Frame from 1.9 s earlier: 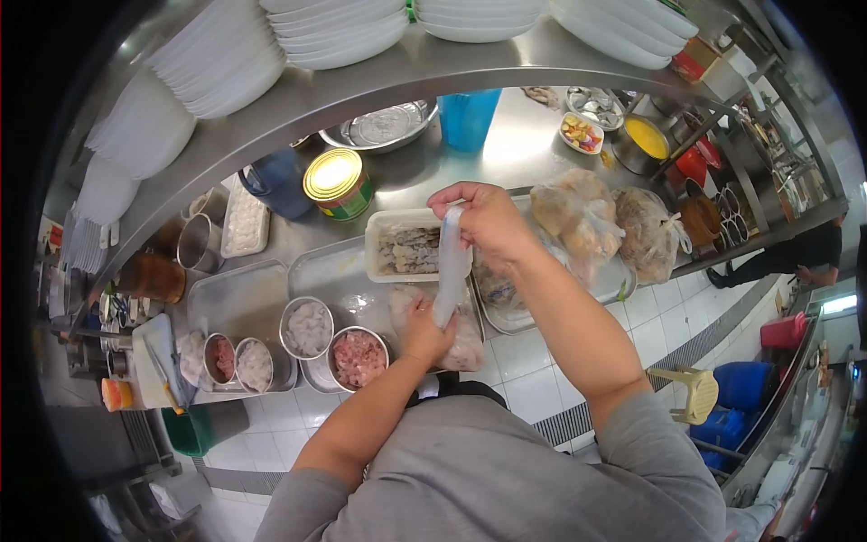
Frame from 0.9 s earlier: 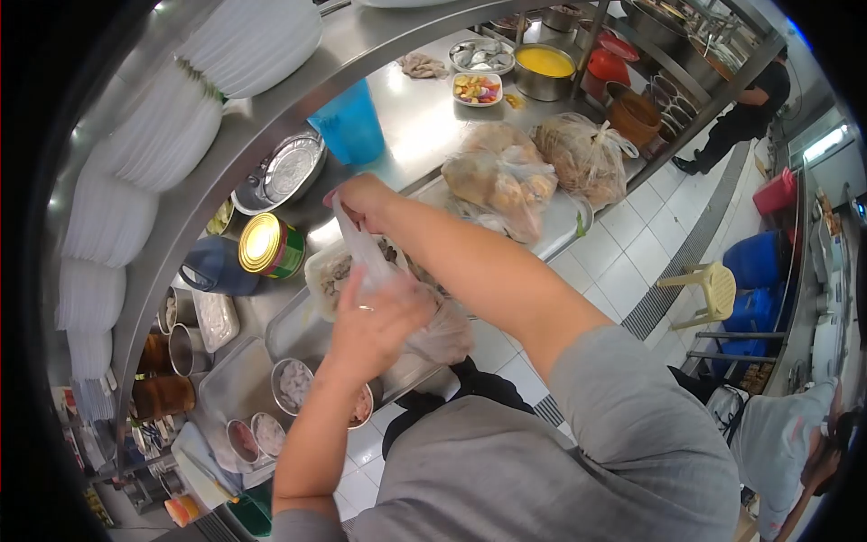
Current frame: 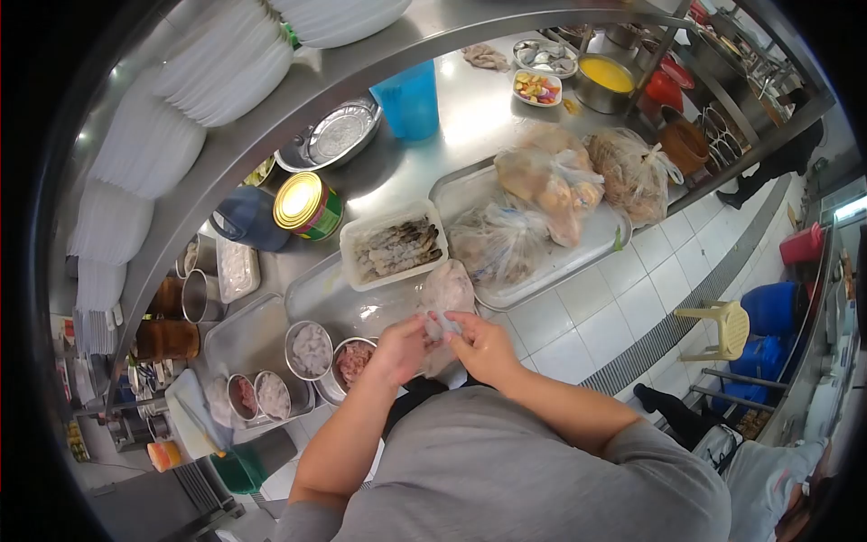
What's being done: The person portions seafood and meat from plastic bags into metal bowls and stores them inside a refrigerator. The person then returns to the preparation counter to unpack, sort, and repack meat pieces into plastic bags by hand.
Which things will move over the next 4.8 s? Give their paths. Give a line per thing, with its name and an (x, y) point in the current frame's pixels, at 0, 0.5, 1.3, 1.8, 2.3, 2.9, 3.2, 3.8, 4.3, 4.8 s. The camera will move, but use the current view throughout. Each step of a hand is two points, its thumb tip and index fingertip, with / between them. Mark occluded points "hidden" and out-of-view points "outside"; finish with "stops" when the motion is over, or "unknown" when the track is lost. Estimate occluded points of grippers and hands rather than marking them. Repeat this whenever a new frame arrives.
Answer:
plastic bag of pale pink meat: (444, 298) (439, 305) (433, 298) (422, 302) (413, 326) (388, 328) (388, 328) hidden hidden hidden
metal bowl of dark red meat: (244, 397) (244, 397) (244, 397) (244, 397) (244, 397) (242, 396) (239, 373) (231, 395) (244, 530) outside
metal bowl of pale seafood pieces: (274, 396) (274, 396) (274, 396) (274, 396) (274, 396) (286, 390) (286, 387) (279, 425) (282, 534) outside
metal bowl of greyish white seafood: (310, 348) (310, 348) (310, 348) (310, 348) (310, 348) (314, 349) (314, 346) (313, 329) (250, 363) (212, 440)
metal bowl of pink meat pieces: (355, 364) (355, 364) (355, 364) (355, 364) (355, 364) (365, 372) (362, 368) (360, 358) (293, 405) (237, 470)
left hand: (423, 313)/(434, 311) (446, 333)/(449, 320) (438, 331)/(430, 314) (426, 338)/(434, 327) (316, 404)/(296, 389) (267, 407)/(259, 400) (259, 394)/(256, 383) (251, 422)/(248, 409) (267, 539)/(260, 533) outside
right hand: (447, 336)/(449, 319) (442, 329)/(449, 325) (430, 333)/(419, 315) (426, 329)/(417, 321) (409, 318)/(406, 297) (343, 349)/(334, 342) (341, 349)/(332, 345) (336, 336)/(330, 333) (272, 380)/(266, 376) (222, 452)/(219, 450)

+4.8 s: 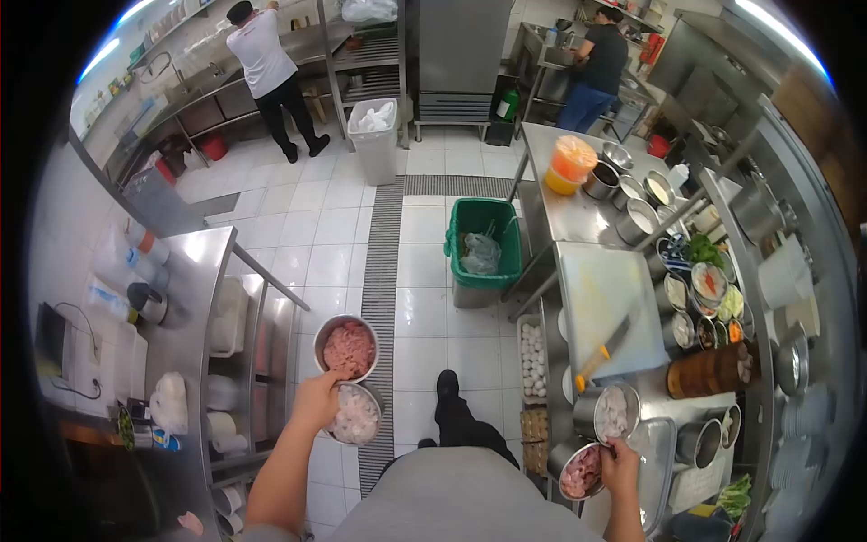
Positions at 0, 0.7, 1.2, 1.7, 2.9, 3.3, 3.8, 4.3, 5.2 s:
metal bowl of dark red meat: (347, 348) (242, 297) (299, 144) (400, 68) (560, 117) (560, 121) (556, 113) (521, 79) hidden
metal bowl of pale seafood pieces: (352, 413) (269, 344) (297, 181) (388, 94) (529, 131) (529, 133) (531, 127) (511, 98) (477, 98)
metal bowl of greyish white seafood: (615, 412) (468, 194) (498, 140) (569, 142) (585, 140) stops
metal bowl of pink meat pieces: (584, 472) (459, 225) (472, 154) (548, 146) (562, 145) stops
steel refrigerator door: (461, 38) (461, 38) (461, 38) (461, 38) (461, 38) outside outside (387, 14) (387, 14)
left hand: (339, 381)/(345, 373) (250, 333)/(250, 325) (287, 171)/(292, 167) (383, 86)/(390, 85) (551, 96)/(556, 100) outside outside outside (460, 142)/(458, 147)
right hand: (606, 446)/(609, 437) (471, 212)/(472, 207) (490, 151)/(495, 149) (562, 147)/(565, 147) (548, 127)/(550, 128) (547, 130)/(549, 131) (548, 123)/(548, 123) (521, 88)/(520, 89) (478, 90)/(479, 91)

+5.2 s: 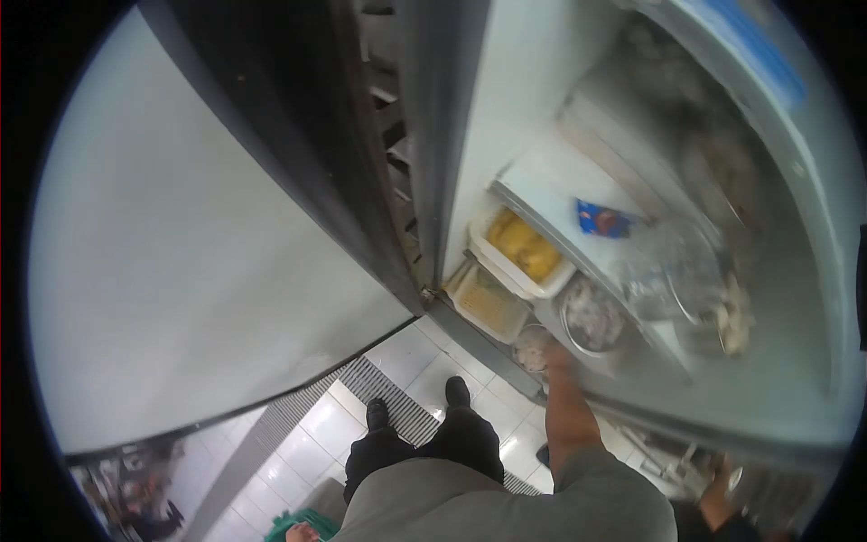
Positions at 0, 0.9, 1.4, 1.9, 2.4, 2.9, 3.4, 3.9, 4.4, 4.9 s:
metal bowl of greyish white seafood: outside outside outside outside outside (398, 493) (506, 374) (543, 318) hidden hidden
metal bowl of pink meat pieces: outside outside outside outside (377, 534) (523, 367) hidden hidden hidden hidden
steel refrigerator door: (183, 264) (183, 264) (183, 264) (183, 264) (183, 264) (183, 264) (183, 264) (183, 264) (183, 264) (205, 317)
left hand: (308, 522)/(304, 520) outside outside outside outside (386, 511)/(390, 510) (489, 381)/(482, 384) (471, 383)/(467, 378) (377, 533)/(373, 532) outside
right hand: (548, 340)/(552, 339) (507, 340)/(509, 336) outside outside (381, 518)/(385, 512) (525, 373)/(522, 373) (560, 324)/(557, 321) (536, 323)/(530, 324) (357, 402)/(355, 392) (190, 403)/(185, 387)

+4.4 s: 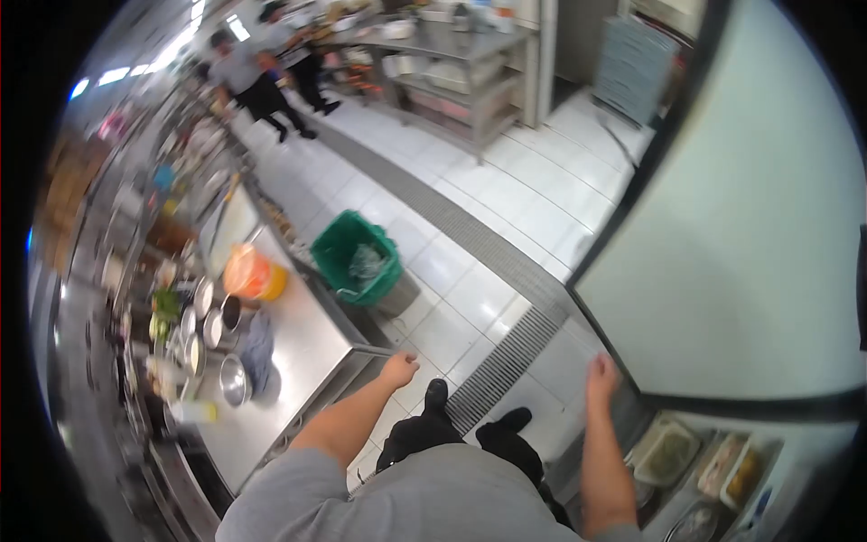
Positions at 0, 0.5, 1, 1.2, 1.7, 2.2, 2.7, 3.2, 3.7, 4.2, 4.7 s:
steel refrigerator door: (745, 237) (734, 249) (724, 378) (661, 436) hidden hidden hidden hidden hidden hidden hidden
left hand: (418, 363)/(413, 357) (330, 414)/(330, 409) (308, 335)/(309, 327) (330, 314)/(333, 306) (344, 296)/(342, 286) (346, 304)/(343, 297) (391, 249)/(385, 253) (419, 238)/(415, 246) (414, 187)/(412, 199) (398, 164)/(399, 173) (330, 154)/(328, 163)
right hand: (593, 359)/(596, 354) (607, 189)/(617, 185) (501, 344)/(528, 312) (483, 424)/(516, 409) (551, 408)/(569, 410) (539, 206)/(550, 199) (549, 197)/(558, 199) (445, 65)/(441, 56) (449, 63)/(446, 49) (430, 65)/(427, 62) (340, 78)/(338, 78)

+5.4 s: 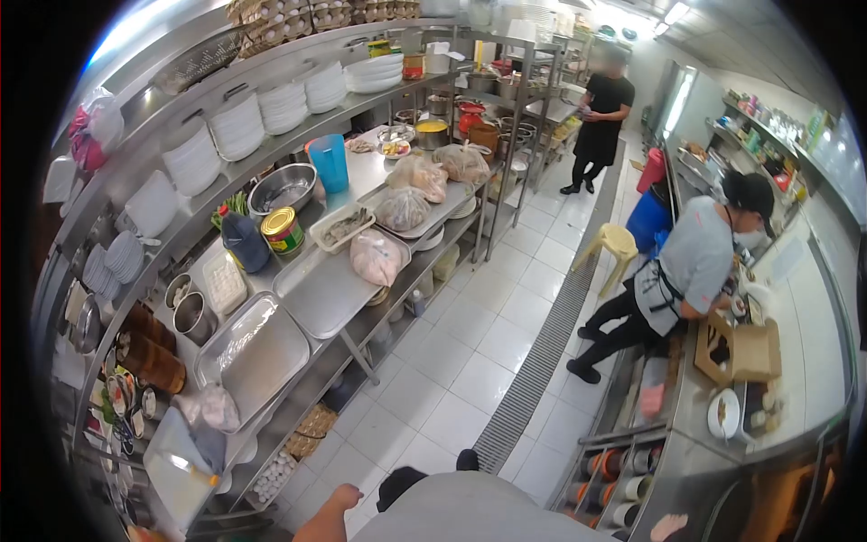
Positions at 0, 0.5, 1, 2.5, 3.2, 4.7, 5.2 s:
plastic bag of pale pink meat: (378, 256) (378, 256) (383, 254) (378, 188) (377, 213) stops
plastic bag of grey-brown seafood: (402, 209) (402, 209) (402, 209) (411, 218) (419, 218) (409, 238) (410, 242)
left hand: (363, 494)/(359, 486) (364, 371)/(362, 367) (382, 249)/(362, 239) (376, 178)/(372, 174) (405, 209)/(399, 204) (403, 231)/(391, 236) (394, 227)/(388, 235)
right hand: (551, 506)/(554, 507) (487, 285)/(491, 278) (412, 215)/(407, 192) (417, 203)/(413, 199) (424, 186)/(414, 179) (418, 202)/(406, 194) (408, 202)/(397, 203)

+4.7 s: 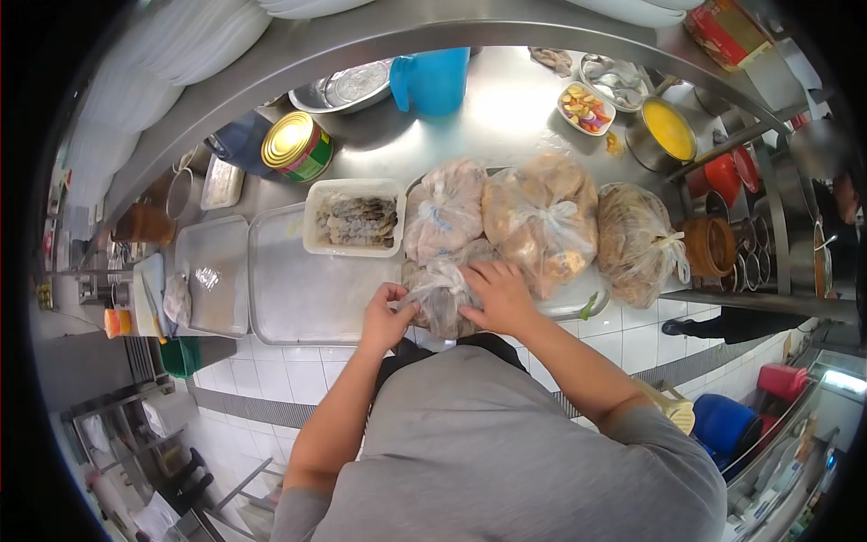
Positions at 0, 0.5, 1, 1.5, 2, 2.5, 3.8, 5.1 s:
plastic bag of yellowish chicken: (540, 221) (540, 221) (541, 218) (547, 227) (439, 252) (262, 324) (130, 354) (200, 303)
left hand: (418, 305)/(404, 290) (411, 289)/(403, 282) (402, 305)/(392, 287) (334, 333)/(329, 325) (305, 364)/(302, 358) (253, 437)/(252, 434) (259, 452)/(264, 452) (186, 299)/(187, 284)
right hand: (466, 299)/(466, 265) (465, 272)/(456, 249) (538, 215)/(541, 200) (585, 203)/(581, 190) (478, 199)/(480, 194) (242, 282)/(236, 279) (117, 331)/(115, 330) (202, 291)/(197, 275)

